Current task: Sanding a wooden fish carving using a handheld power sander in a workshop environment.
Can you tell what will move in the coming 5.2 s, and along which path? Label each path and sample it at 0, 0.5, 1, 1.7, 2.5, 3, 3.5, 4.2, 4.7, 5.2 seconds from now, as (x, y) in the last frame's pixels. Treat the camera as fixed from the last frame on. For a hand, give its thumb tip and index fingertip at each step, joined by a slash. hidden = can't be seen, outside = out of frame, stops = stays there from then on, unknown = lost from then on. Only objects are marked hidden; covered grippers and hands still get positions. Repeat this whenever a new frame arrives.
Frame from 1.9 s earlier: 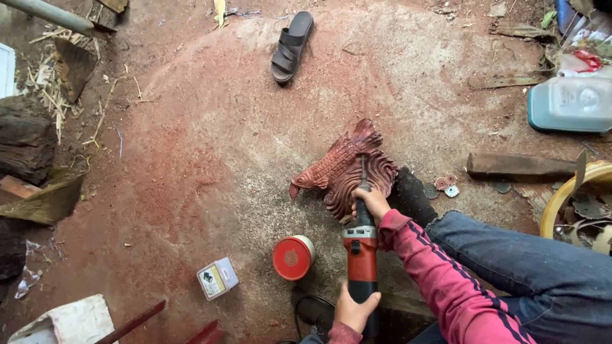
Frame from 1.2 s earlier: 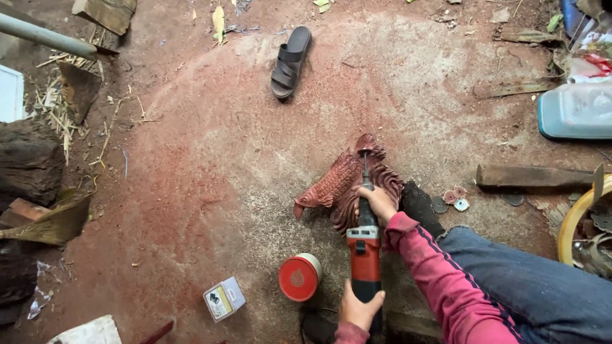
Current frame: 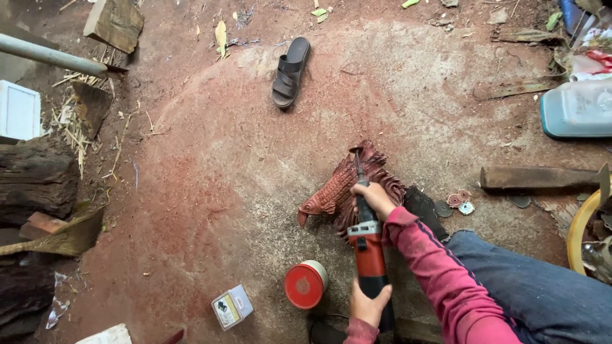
red and black power sander: (367, 245) (356, 253) (349, 257) (359, 256) (363, 253) (364, 261) (356, 247) (365, 245) (364, 260) (343, 307)
left hand: (389, 287)/(368, 278) (367, 300)/(346, 290) (357, 306)/(335, 292) (374, 300)/(340, 283) (380, 297)/(350, 282) (386, 305)/(361, 295) (364, 290)/(342, 277) (378, 289)/(354, 279) (386, 306)/(363, 295) (364, 324)/(349, 309)
right hand: (352, 192)/(354, 193) (357, 197)/(356, 201) (354, 202)/(354, 206) (355, 198)/(351, 199) (356, 195)/(352, 194) (351, 204)/(348, 205) (361, 190)/(357, 189) (363, 188)/(357, 188) (351, 205)/(352, 205) (314, 261)/(314, 257)

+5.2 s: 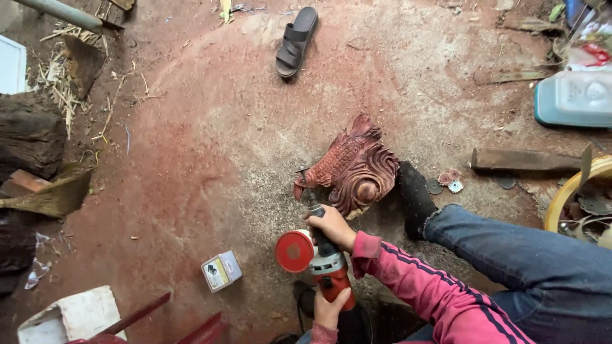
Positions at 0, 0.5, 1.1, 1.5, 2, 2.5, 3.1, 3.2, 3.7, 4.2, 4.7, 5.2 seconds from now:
red and black power sander: (330, 269) (347, 263) (350, 262) (336, 268) (310, 274) (308, 276) (342, 265) (352, 262) (363, 260) (363, 261) (367, 260) (366, 257)
wooden fish carving: (352, 166) (352, 166) (352, 166) (352, 166) (350, 166) (354, 168) (349, 192) stops
left hand: (348, 288)/(334, 276) (364, 292)/(346, 278) (362, 292)/(346, 273) (351, 303)/(335, 277) (331, 310)/(316, 288) (328, 312)/(314, 290) (359, 300)/(343, 275) (370, 295)/(354, 273) (372, 303)/(355, 281) (372, 304)/(352, 279) (378, 306)/(358, 283) (384, 300)/(356, 281)
right hand: (306, 222)/(307, 219) (337, 211)/(339, 213) (349, 207)/(350, 209) (351, 203)/(344, 217) (361, 190)/(374, 182) (377, 184)/(384, 179) (346, 206)/(339, 207) (339, 212)/(343, 216) (360, 214)/(361, 218) (360, 214)/(363, 216) (363, 214)/(365, 215) (356, 211)/(357, 212)

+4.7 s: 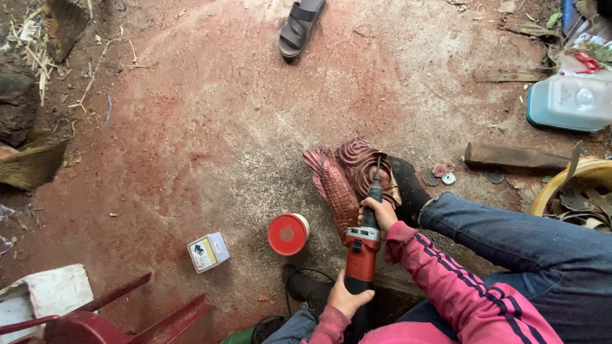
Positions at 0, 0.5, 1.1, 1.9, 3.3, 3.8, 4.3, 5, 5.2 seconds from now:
red and black power sander: (362, 248) (362, 246) (362, 251) (352, 249) (350, 257) (355, 252) (352, 259) (346, 266) (335, 269)
left hand: (371, 293)/(351, 271) (377, 288)/(348, 269) (370, 295)/(349, 273) (355, 293)/(339, 269) (354, 306)/(335, 279) (361, 296)/(343, 273) (361, 307)/(341, 286) (360, 313)/(338, 294) (349, 318)/(328, 297)
right hand: (361, 204)/(363, 205) (354, 200)/(355, 201) (362, 205)/(363, 208) (357, 205)/(359, 207) (354, 213)/(356, 215) (359, 206)/(361, 208) (350, 214)/(352, 218) (341, 220)/(343, 226) (332, 221)/(334, 224)

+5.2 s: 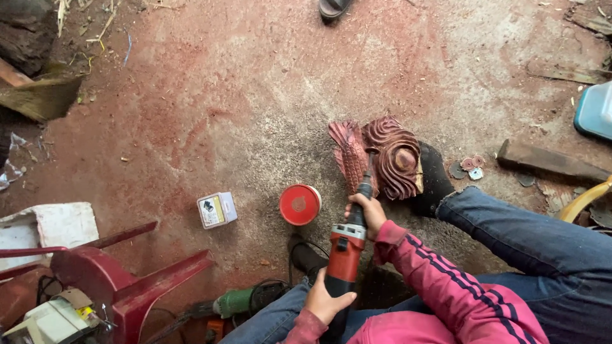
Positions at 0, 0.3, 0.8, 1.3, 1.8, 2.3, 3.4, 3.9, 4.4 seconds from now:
red and black power sander: (346, 247) (319, 251) (280, 232) (282, 230) (279, 227) (281, 219) (286, 221) stops
left hand: (354, 295)/(334, 272) (325, 299)/(307, 276) (261, 274)/(256, 247) (263, 269)/(259, 239) (260, 267)/(255, 235) (262, 259)/(257, 229) (274, 264)/(266, 234) stops
right hand: (350, 198)/(351, 202) (325, 204)/(326, 208) (303, 198)/(304, 202) (306, 196)/(307, 201) (299, 193)/(304, 201) (297, 184)/(305, 191) stops

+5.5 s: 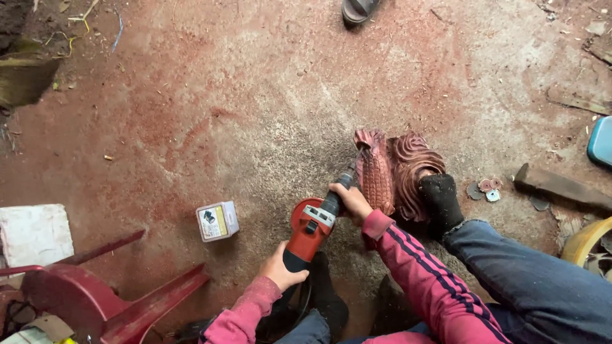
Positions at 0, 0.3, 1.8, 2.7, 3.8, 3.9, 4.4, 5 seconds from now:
red and black power sander: (314, 227) (315, 219) (352, 271) (359, 282) (359, 281) (362, 281) (360, 278) (370, 268)
left hand: (307, 273)/(292, 247) (313, 264)/(294, 237) (362, 329)/(338, 301) (373, 343)/(346, 315) (376, 341)/(349, 317) (377, 340)/(350, 317) (377, 334)/(353, 313) (387, 321)/(360, 299)
right hand: (328, 185)/(332, 190) (327, 175)/(331, 180) (356, 221)/(357, 224) (358, 232)/(359, 235) (355, 231)/(356, 232) (358, 232)/(358, 232) (352, 229)/(354, 230) (364, 217)/(365, 219)

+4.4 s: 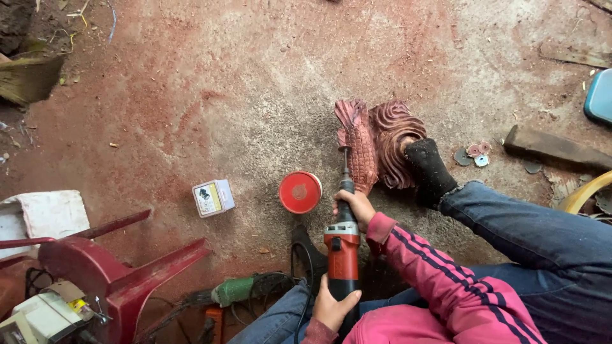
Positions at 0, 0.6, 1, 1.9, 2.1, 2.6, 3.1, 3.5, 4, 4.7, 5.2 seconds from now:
red and black power sander: (342, 244) (351, 233) (349, 229) (358, 221) (356, 218) (322, 269) (337, 284) (343, 281) (337, 285) (335, 289) (337, 282)
left hand: (358, 294)/(338, 277) (367, 282)/(344, 264) (368, 277)/(348, 263) (374, 268)/(347, 250) (372, 265)/(351, 250) (333, 330)/(311, 304) (348, 341)/(319, 314) (350, 336)/(322, 307) (347, 341)/(318, 314) outside/(318, 321) (349, 337)/(320, 312)
right hand: (334, 197)/(337, 198) (344, 185)/(346, 187) (337, 183)/(341, 184) (350, 174)/(352, 175) (345, 170)/(349, 172) (322, 214)/(319, 219) (337, 230)/(338, 234) (346, 227)/(347, 230) (337, 231)/(338, 233) (333, 235)/(333, 239) (334, 227)/(335, 231)

